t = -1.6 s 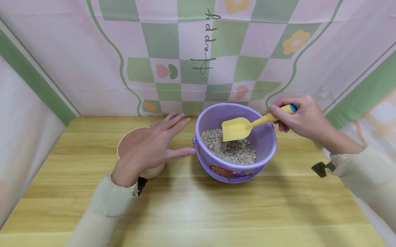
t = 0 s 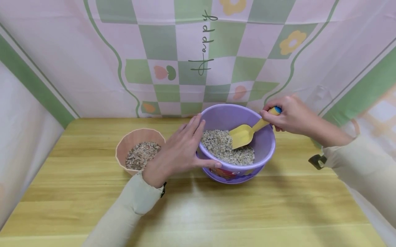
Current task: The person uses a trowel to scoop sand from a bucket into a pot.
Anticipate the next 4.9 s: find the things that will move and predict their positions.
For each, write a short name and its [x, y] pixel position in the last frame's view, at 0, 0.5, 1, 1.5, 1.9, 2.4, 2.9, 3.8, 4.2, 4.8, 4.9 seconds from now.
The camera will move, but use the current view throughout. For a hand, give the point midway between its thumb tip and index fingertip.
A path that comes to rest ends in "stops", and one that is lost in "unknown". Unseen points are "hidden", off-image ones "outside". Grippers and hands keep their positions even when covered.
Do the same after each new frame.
yellow toy trowel: [254, 129] [252, 130] [249, 131] [248, 132] [242, 132] stops
right hand: [270, 117] [268, 117] [264, 118] [263, 119] [258, 120] stops

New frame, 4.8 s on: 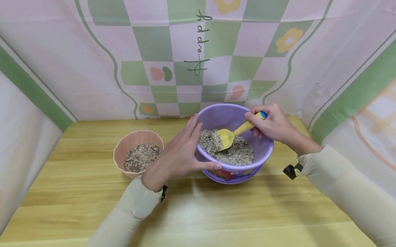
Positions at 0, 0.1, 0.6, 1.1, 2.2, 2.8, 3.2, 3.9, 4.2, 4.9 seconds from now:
right hand: [253, 119] [253, 119] [251, 118] [251, 118] [253, 117] [255, 118] [256, 118] [259, 117] [260, 117] [265, 117]

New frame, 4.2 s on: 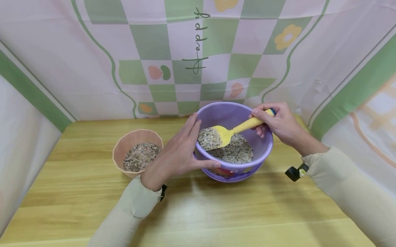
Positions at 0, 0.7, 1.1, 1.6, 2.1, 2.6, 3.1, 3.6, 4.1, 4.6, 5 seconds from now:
yellow toy trowel: [235, 130] [238, 131] [241, 128] [243, 128] [244, 126] [246, 123] [242, 121] [235, 118] [227, 117] [221, 117] [212, 118]
right hand: [259, 115] [264, 115] [267, 113] [271, 112] [273, 110] [277, 106] [274, 102] [265, 98] [258, 96] [251, 96] [242, 95]

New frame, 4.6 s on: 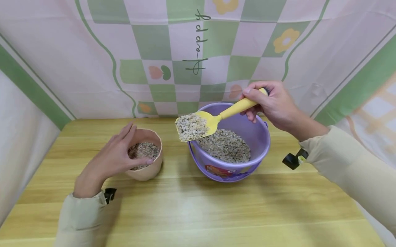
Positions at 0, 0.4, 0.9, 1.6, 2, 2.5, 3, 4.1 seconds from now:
yellow toy trowel: [220, 117] [211, 118] [202, 115] [188, 114] [179, 116] [172, 119] [171, 118] [170, 115]
left hand: [152, 141] [146, 147] [142, 148] stops
right hand: [249, 97] [241, 95] [230, 92] [214, 91] [204, 93] [196, 98] [194, 98] [189, 100]

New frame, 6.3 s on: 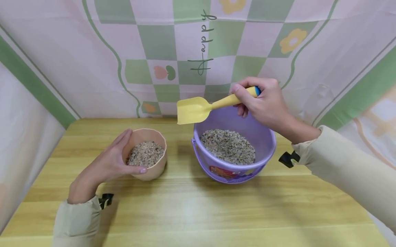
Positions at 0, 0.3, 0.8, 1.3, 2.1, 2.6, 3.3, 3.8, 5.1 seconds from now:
yellow toy trowel: [213, 106] [226, 108] [238, 112] [245, 118] [254, 127] [261, 128] [262, 128] [260, 129] [250, 133]
right hand: [241, 92] [256, 95] [268, 99] [274, 105] [276, 116] [278, 115] [276, 114] [273, 117] [261, 118]

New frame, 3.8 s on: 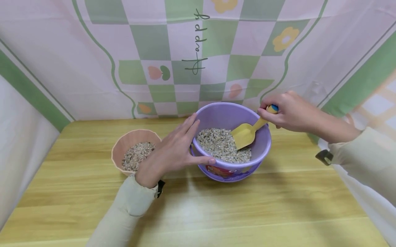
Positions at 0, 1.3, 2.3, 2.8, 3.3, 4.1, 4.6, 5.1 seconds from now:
yellow toy trowel: [255, 128] [245, 131] [240, 134] [240, 134] [239, 134] [235, 133] [231, 132] [231, 131]
right hand: [267, 115] [256, 116] [253, 119] [255, 119] [255, 119] [252, 118] stops

